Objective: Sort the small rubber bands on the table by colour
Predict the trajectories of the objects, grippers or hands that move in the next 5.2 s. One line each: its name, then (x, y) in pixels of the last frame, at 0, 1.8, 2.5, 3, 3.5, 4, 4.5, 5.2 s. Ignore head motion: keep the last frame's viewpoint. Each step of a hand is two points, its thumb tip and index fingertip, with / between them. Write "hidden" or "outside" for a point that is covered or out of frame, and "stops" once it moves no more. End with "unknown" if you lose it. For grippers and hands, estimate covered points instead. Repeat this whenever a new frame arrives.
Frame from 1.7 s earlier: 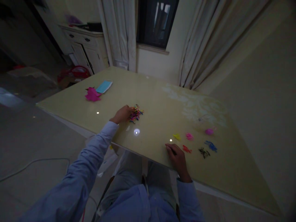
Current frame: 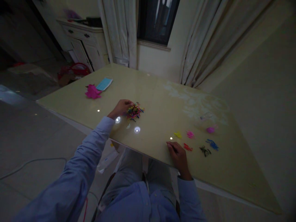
black rubber band: (131, 103) (208, 148) (204, 150) hidden hidden hidden hidden hidden
left hand: (134, 104)/(134, 106) (207, 146)/(204, 146) (203, 147)/(203, 148) (206, 141)/(205, 142) (146, 132)/(148, 133) (142, 135)/(145, 137) stops

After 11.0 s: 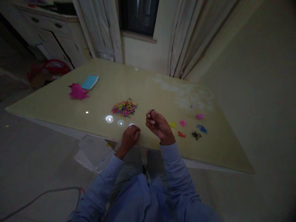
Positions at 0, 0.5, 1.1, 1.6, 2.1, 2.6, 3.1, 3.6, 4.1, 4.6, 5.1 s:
black rubber band: (152, 112) (189, 128) (198, 136) (197, 136) hidden hidden hidden hidden hidden hidden hidden
left hand: (138, 130)/(140, 132) (138, 130)/(139, 131) (137, 130)/(138, 130) (138, 130)/(139, 131) (137, 129)/(140, 130) (113, 113)/(113, 110) (114, 112)/(111, 110) (112, 110)/(113, 112) (107, 110)/(107, 112) (108, 109)/(107, 112) (115, 108)/(115, 111)
right hand: (151, 113)/(151, 114) (190, 129)/(188, 129) (201, 137)/(197, 135) (201, 137)/(197, 134) (192, 137)/(190, 134) (169, 138)/(166, 136) stops

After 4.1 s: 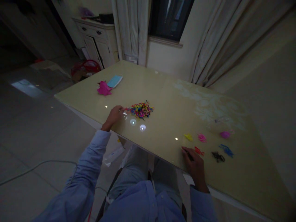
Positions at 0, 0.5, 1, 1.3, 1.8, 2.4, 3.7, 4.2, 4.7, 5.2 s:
red rubber band: (126, 110) (127, 110) (134, 108) (162, 122) (195, 139) (195, 150) hidden hidden hidden hidden
left hand: (125, 109)/(124, 111) (126, 108)/(124, 111) (133, 108)/(132, 112) (160, 123)/(161, 128) (194, 138)/(191, 139) (193, 150)/(191, 149) (159, 133)/(159, 134) (153, 134)/(153, 137) stops
right hand: (184, 151)/(181, 148) (184, 151)/(181, 148) (184, 151)/(181, 148) (184, 151)/(180, 148) (182, 154)/(178, 150) (184, 164)/(181, 160) (184, 160)/(181, 158) (168, 135)/(166, 132) (150, 118)/(149, 113) (148, 115)/(146, 114)

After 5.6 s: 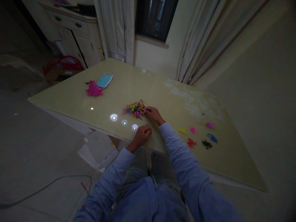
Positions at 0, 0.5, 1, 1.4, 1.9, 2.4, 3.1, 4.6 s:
yellow rubber band: hidden hidden hidden hidden (165, 120) (183, 131) hidden hidden
left hand: (149, 131)/(150, 134) (149, 131)/(150, 134) (149, 131)/(150, 134) (149, 131)/(150, 134) (149, 131)/(150, 134) (148, 131)/(150, 134) (148, 130)/(149, 133) (128, 112)/(128, 111)
right hand: (144, 111)/(143, 112) (144, 111)/(143, 111) (145, 111)/(143, 111) (145, 111)/(144, 111) (165, 122)/(163, 120) (186, 130)/(184, 129) (172, 137)/(169, 135) (168, 139)/(165, 138)

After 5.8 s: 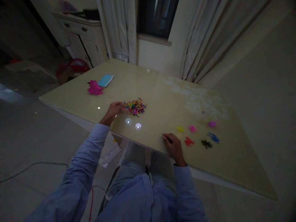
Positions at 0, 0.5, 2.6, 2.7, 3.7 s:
blue rubber band: (124, 104) (128, 107) (213, 137) (213, 137) hidden
left hand: (127, 103)/(125, 106) (130, 107)/(128, 108) (211, 135)/(211, 137) (212, 136)/(212, 137) (152, 131)/(154, 134)
right hand: (164, 137)/(162, 135) (164, 137)/(162, 136) (155, 145)/(155, 136) (155, 145)/(155, 136) (161, 142)/(159, 141)

